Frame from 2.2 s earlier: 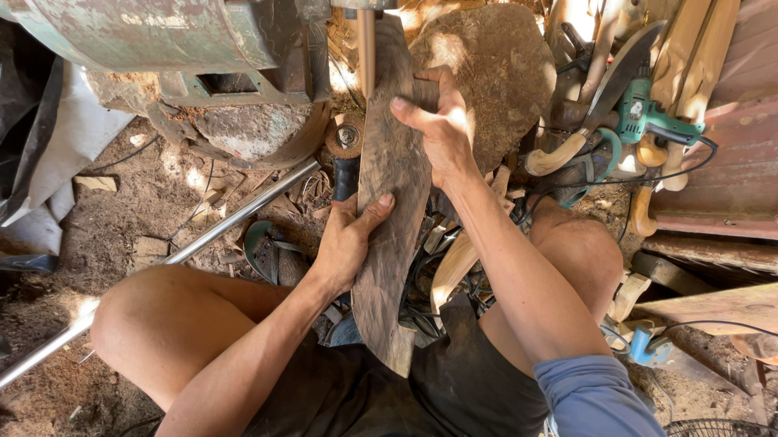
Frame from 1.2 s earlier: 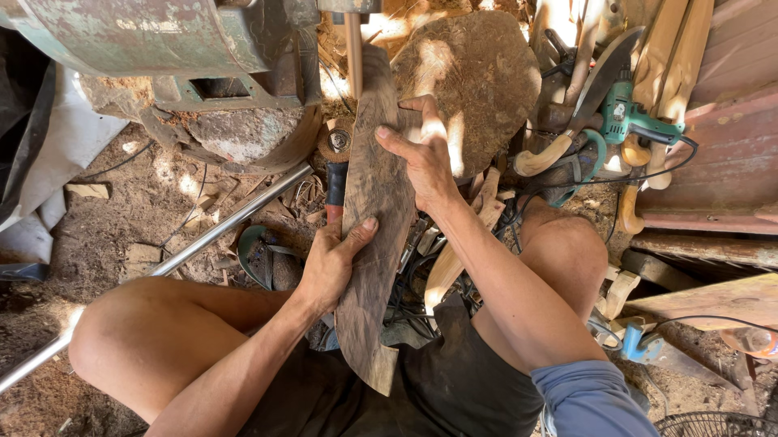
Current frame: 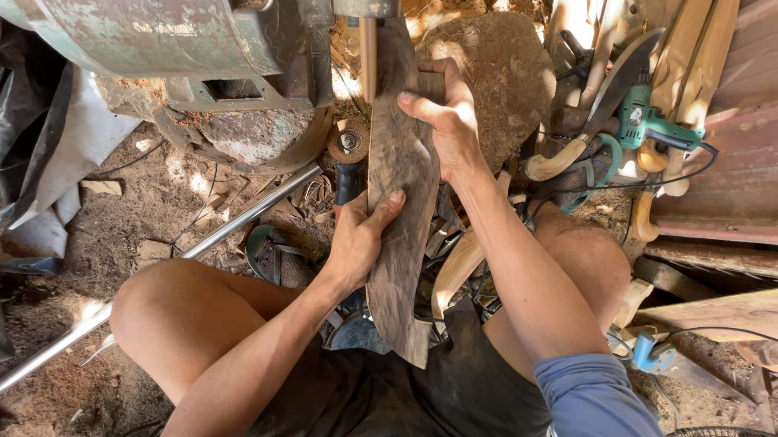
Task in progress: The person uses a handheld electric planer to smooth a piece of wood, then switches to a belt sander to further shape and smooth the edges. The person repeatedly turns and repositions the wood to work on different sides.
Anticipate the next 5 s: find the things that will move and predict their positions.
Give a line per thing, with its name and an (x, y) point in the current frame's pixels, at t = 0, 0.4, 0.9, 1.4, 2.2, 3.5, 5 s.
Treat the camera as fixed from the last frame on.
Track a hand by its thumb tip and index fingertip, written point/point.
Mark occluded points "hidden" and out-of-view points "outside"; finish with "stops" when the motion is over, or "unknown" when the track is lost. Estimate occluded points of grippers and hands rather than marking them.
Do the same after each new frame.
flat blade-shaped dark wood piece: (402, 192) (401, 206) (511, 151) (428, 191) (396, 223) (379, 218) (383, 221)
left hand: (396, 196)/(405, 196) (399, 215)/(406, 213) (409, 189)/(388, 160) (409, 202)/(407, 170) (417, 246)/(384, 181) (398, 236)/(369, 182) (404, 237)/(368, 184)
right hand: (402, 103)/(417, 77) (408, 128)/(429, 95) (518, 168)/(520, 139) (474, 210)/(477, 191) (427, 103)/(403, 106) (390, 109)/(377, 73) (399, 109)/(374, 99)

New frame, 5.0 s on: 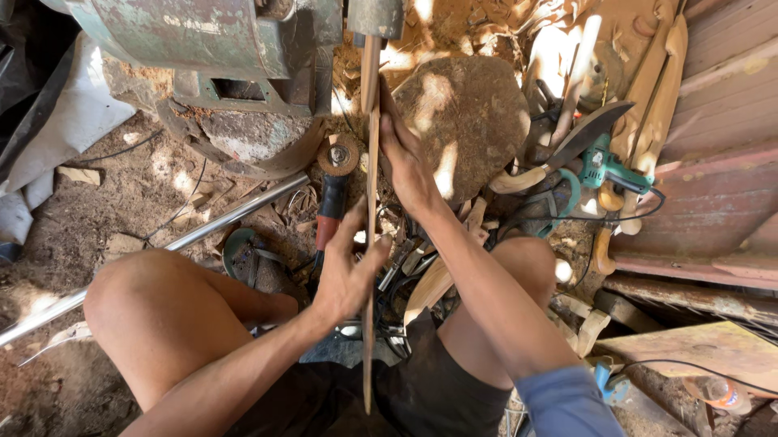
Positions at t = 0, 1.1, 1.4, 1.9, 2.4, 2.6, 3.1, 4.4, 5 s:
flat blade-shaped dark wood piece: (371, 225) (373, 190) (377, 135) (377, 125) (380, 133) (379, 131) (377, 117) (366, 144) (369, 221)
left hand: (392, 239)/(360, 189) (362, 170)/(375, 165) (360, 187)/(368, 183) (361, 142)/(371, 139) (319, 130)/(375, 120) (311, 123)/(369, 119) (318, 113)/(381, 100) (361, 248)/(372, 248) (369, 346)/(382, 332)
right hand: (394, 124)/(369, 114) (391, 104)/(390, 85) (391, 55)/(382, 53) (392, 47)/(378, 55) (389, 11)/(371, 21) (388, 9)/(371, 21) (383, 3)/(366, 16) (381, 102)/(378, 79) (386, 178)/(381, 163)

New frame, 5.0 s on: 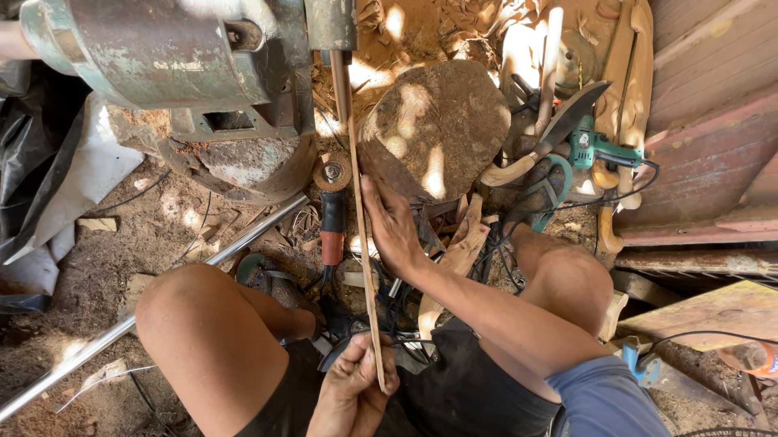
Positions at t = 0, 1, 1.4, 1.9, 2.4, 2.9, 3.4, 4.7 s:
flat blade-shaped dark wood piece: (362, 231) (367, 144) (365, 139) (363, 133) (361, 128) (360, 135) (358, 175) (404, 198)
left hand: (374, 351)/(387, 336) (311, 178)/(362, 159) (305, 152)/(361, 127) (307, 143)/(362, 118) (319, 154)/(355, 141) (359, 213)/(367, 218) (362, 303)/(380, 300) (363, 279)/(346, 252)
right hand: (372, 188)/(370, 175) (367, 48)/(349, 59) (368, 24)/(349, 34) (370, 28)/(352, 37) (361, 28)/(343, 36) (365, 76)/(349, 81) (367, 145)/(362, 132) (444, 158)/(436, 128)

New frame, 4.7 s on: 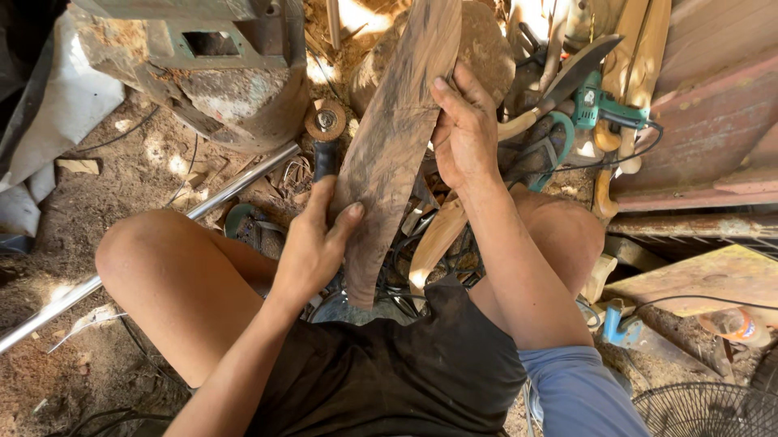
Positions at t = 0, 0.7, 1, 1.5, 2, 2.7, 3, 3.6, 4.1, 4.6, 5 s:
flat blade-shaped dark wood piece: (399, 127) (357, 134) (352, 85) (351, 78) (352, 135) (398, 132) (394, 100) (350, 71) (359, 75) (356, 67) (352, 64)
left hand: (353, 215)/(336, 189) (349, 160)/(358, 157) (343, 109)/(354, 111) (343, 96)/(347, 76) (344, 160)/(353, 150) (368, 171)/(369, 158) (378, 186)/(374, 167) (335, 111)/(354, 105) (292, 77)/(350, 60) (292, 74)/(352, 58) (321, 82)/(349, 78)
right hand: (443, 80)/(436, 49) (369, 58)/(362, 42) (360, 6)/(344, 17) outside/(339, 21) (361, 67)/(357, 37) (428, 94)/(418, 89) (425, 63)/(402, 66) (358, 5)/(348, 4) outside/(348, 12) outside/(343, 2) outside/(339, 19)

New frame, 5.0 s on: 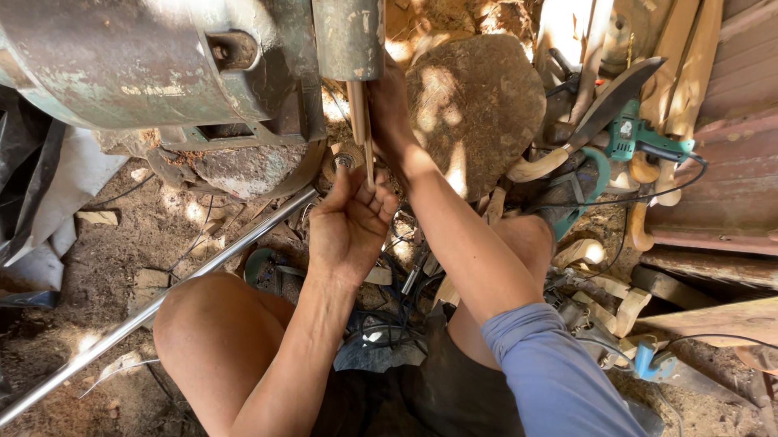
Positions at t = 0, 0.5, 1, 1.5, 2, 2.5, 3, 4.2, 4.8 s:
flat blade-shaped dark wood piece: (367, 140) (368, 155) (367, 161) (366, 169) (489, 166) (533, 287) (421, 294) (377, 196) (375, 269)
left hand: (336, 171)/(365, 169) (359, 212)/(368, 206) (355, 198)/(366, 192) (370, 261)/(375, 257) (381, 284)/(384, 267) (384, 260)/(399, 250) (406, 259)/(400, 225) (358, 170)/(370, 155) (359, 236)/(372, 213)
right hand: (367, 55)/(352, 83) (379, 84)/(359, 95) (378, 81)/(361, 97) (384, 141)/(371, 118) (498, 174)/(508, 154) (441, 280)/(460, 240) (462, 241)/(444, 221) (381, 68)/(358, 88) (375, 166)/(368, 131)

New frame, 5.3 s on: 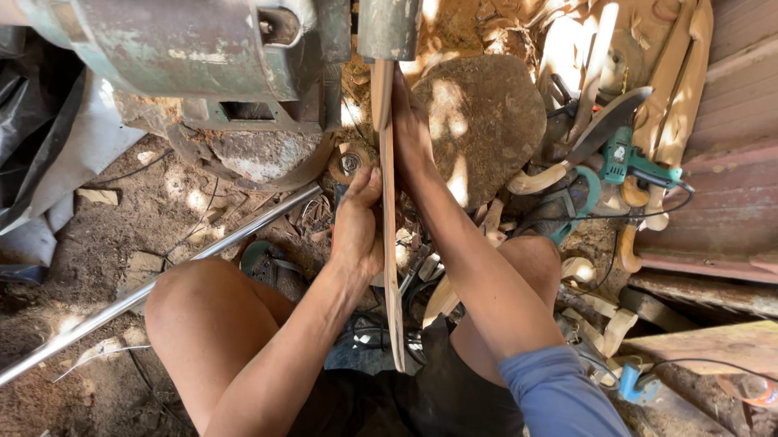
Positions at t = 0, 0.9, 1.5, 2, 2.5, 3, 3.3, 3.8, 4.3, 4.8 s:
flat blade-shaped dark wood piece: (389, 206) (397, 227) (393, 216) (382, 155) (394, 153) (396, 153) (396, 151) (393, 150) stops
left hand: (375, 179)/(384, 160) (382, 228)/(377, 206) (384, 254)/(385, 228) (365, 205)/(377, 201) (309, 144)/(375, 133) (307, 126)/(369, 123) (306, 124)/(363, 123) (307, 124)/(362, 119) (309, 125)/(357, 124) (315, 126)/(377, 120)
right hand: (401, 79)/(383, 90) (417, 161)/(401, 159) (412, 157)/(393, 155) (398, 64)/(375, 75) (407, 16)/(385, 28) (412, 16)/(390, 27) (413, 14)/(391, 25) (415, 18)/(394, 28) (413, 22)/(393, 31) (399, 16)/(378, 25)

